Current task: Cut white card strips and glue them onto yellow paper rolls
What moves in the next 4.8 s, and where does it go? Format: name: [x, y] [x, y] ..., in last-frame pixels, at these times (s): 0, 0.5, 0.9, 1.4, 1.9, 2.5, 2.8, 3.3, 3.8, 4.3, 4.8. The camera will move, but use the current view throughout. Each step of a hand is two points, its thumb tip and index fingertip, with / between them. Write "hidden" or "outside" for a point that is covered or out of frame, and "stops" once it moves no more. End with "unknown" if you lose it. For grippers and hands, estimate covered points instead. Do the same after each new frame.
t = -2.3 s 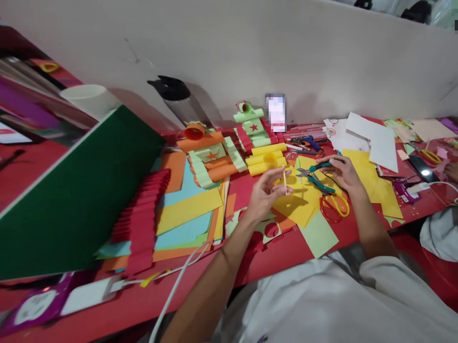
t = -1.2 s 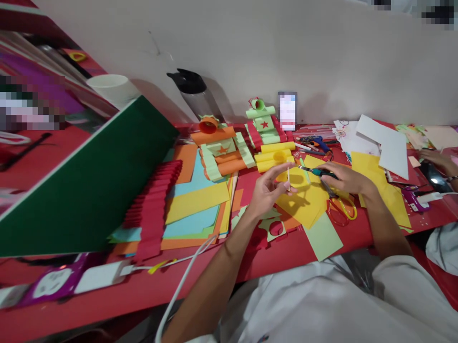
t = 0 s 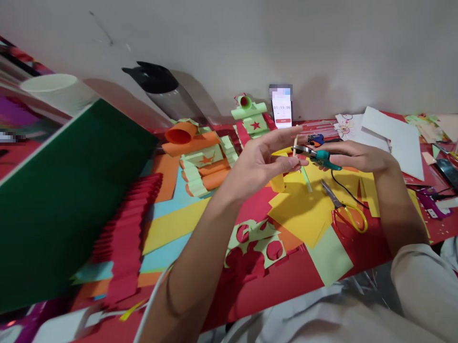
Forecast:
teal-handled cutting pliers: [320, 157] [317, 159] [319, 152] [324, 126] [311, 149] [323, 136] [314, 140] [318, 136] [309, 142] [310, 128] [310, 159]
thin wooden stick: [295, 148] [293, 147] [276, 131] [279, 127] [305, 134] [276, 126] [275, 127] [278, 122] [280, 135] [287, 124] [283, 136]
left hand: [303, 162]/[302, 131] [302, 159]/[302, 131] [290, 142]/[282, 114] [294, 142]/[288, 127] [319, 165]/[309, 161] [291, 139]/[286, 124] [287, 140]/[286, 117] [288, 140]/[286, 106] [286, 140]/[278, 103] [300, 140]/[294, 108] [295, 159]/[295, 124]
right hand: [324, 161]/[309, 158] [323, 159]/[307, 160] [325, 155]/[313, 156] [337, 119]/[313, 133] [313, 167]/[291, 151] [323, 139]/[311, 141] [302, 154]/[312, 147] [326, 126]/[320, 146] [321, 132]/[296, 145] [324, 122]/[294, 135] [321, 169]/[302, 156]

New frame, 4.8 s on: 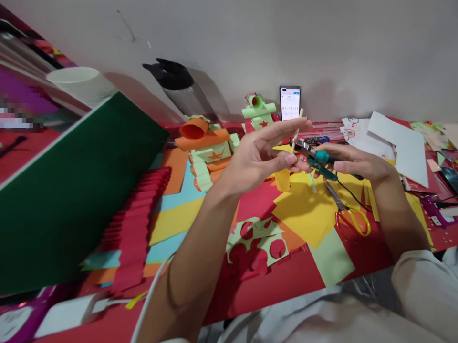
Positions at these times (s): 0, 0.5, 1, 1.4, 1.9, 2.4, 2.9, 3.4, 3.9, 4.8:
teal-handled cutting pliers: [319, 160] [318, 159] [318, 158] [318, 158] [317, 157] [316, 157] [313, 159] [312, 159] [312, 166] [329, 174]
thin wooden stick: [296, 136] [294, 142] [291, 146] [291, 147] [291, 152] [291, 154] [289, 148] [290, 146] [291, 153] [304, 167]
left hand: [306, 159]/[306, 125] [302, 159]/[306, 133] [301, 158]/[305, 132] [301, 158]/[306, 130] [299, 164]/[305, 129] [290, 167]/[302, 133] [295, 161]/[304, 130] [294, 160]/[302, 131] [307, 171]/[315, 144] [312, 178]/[329, 155]
right hand: [330, 170]/[311, 156] [328, 164]/[313, 156] [329, 157]/[311, 155] [328, 160]/[308, 156] [324, 164]/[306, 154] [325, 165]/[305, 151] [323, 158]/[307, 154] [318, 159]/[302, 160] [309, 174]/[298, 162] [314, 175]/[315, 173]

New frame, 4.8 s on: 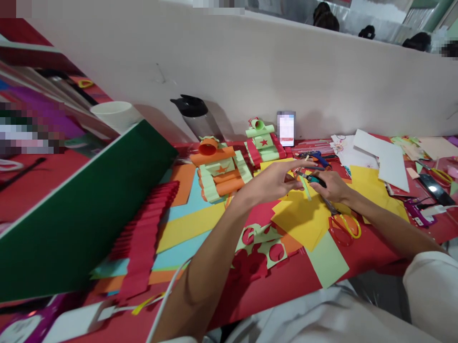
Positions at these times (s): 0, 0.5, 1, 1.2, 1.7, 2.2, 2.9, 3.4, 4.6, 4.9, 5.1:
teal-handled cutting pliers: [317, 179] [325, 176] [324, 180] [347, 192] stops
yellow paper roll: [280, 187] [280, 187] [280, 187] [280, 187] [280, 187] [280, 187] [280, 187] [280, 187] [281, 185] [277, 193] [252, 210]
left hand: [305, 184]/[318, 165] [308, 181]/[312, 153] [306, 178]/[312, 155] [312, 187]/[323, 168] [308, 190]/[323, 172] [285, 166]/[276, 162] [279, 170]/[280, 166] [281, 188]/[281, 174] [286, 188]/[289, 174] [280, 177]/[279, 168] [260, 186]/[260, 180]
right hand: [307, 183]/[309, 182] [321, 182]/[325, 174] [324, 187]/[327, 179] [317, 182]/[315, 174] [307, 176]/[309, 165] [310, 187]/[310, 185] [284, 168]/[282, 171] [283, 172]/[283, 175] [293, 163]/[294, 166] [303, 162]/[297, 162] [310, 172]/[303, 175]

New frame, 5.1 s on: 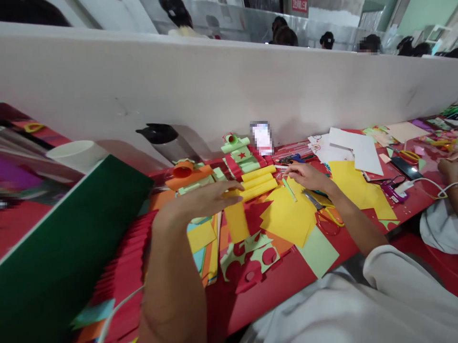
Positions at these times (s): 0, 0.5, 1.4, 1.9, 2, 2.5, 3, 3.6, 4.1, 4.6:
yellow paper roll: [236, 220] [259, 209] [259, 209] [259, 209] [259, 209] [250, 209] [229, 205] [256, 197] [276, 214] [277, 207]
L-shaped white card: [359, 147] [359, 147] [359, 147] [359, 146] [361, 146] [357, 145] [312, 188] [300, 190] [298, 185] [298, 185]
left hand: [241, 196]/[242, 191] [250, 197]/[252, 186] [264, 199]/[264, 200] [253, 200]/[252, 207] [260, 205]/[253, 209] [253, 213]/[249, 208] [231, 190]/[212, 196] [263, 201]/[248, 200] [269, 204]/[260, 205] [256, 198]/[238, 201]
right hand: [288, 173]/[283, 178] [284, 193]/[283, 193] [305, 160]/[302, 157] [334, 146]/[332, 135] [335, 145]/[331, 137] [320, 173]/[304, 167] [267, 219]/[244, 215] [279, 213]/[266, 192] [292, 204]/[288, 200] [294, 199]/[285, 195]

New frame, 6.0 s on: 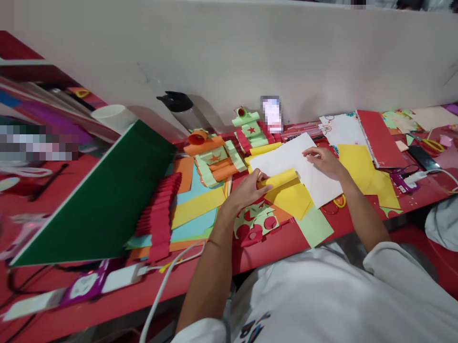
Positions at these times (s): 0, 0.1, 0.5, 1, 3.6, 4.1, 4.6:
yellow paper roll: [278, 180] [278, 180] [277, 180] [259, 167] [268, 165] [265, 172] [265, 171]
L-shaped white card: [302, 164] [304, 165] [304, 163] [309, 155] [291, 157] stops
light green pen: hidden hidden hidden hidden [337, 130] [318, 138] hidden
left hand: [272, 186]/[264, 182] [272, 186]/[263, 183] [273, 187]/[263, 183] [253, 172]/[233, 173] [263, 170]/[250, 170] [258, 178]/[249, 172] [259, 179]/[247, 174]
right hand: [306, 156]/[302, 156] [315, 151]/[310, 149] [322, 157]/[320, 154] [327, 146]/[323, 141] [332, 137]/[335, 128] [314, 143]/[317, 149] unknown

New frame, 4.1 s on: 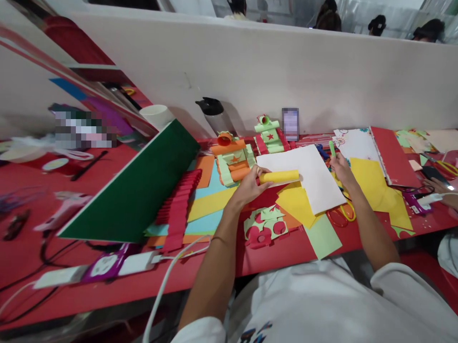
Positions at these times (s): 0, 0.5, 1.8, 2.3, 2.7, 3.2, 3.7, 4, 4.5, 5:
light green pen: [333, 151] hidden [302, 176] [304, 175] [304, 175] [304, 176] [305, 175] [305, 175] [304, 176] [307, 172]
left hand: [272, 183]/[264, 176] [273, 184]/[262, 178] [251, 174]/[251, 183] [255, 187]/[258, 186] [268, 180]/[268, 183] [275, 187]/[275, 176] [274, 192]/[275, 174] [279, 188]/[277, 175] [281, 185]/[281, 177] [281, 185]/[279, 178]

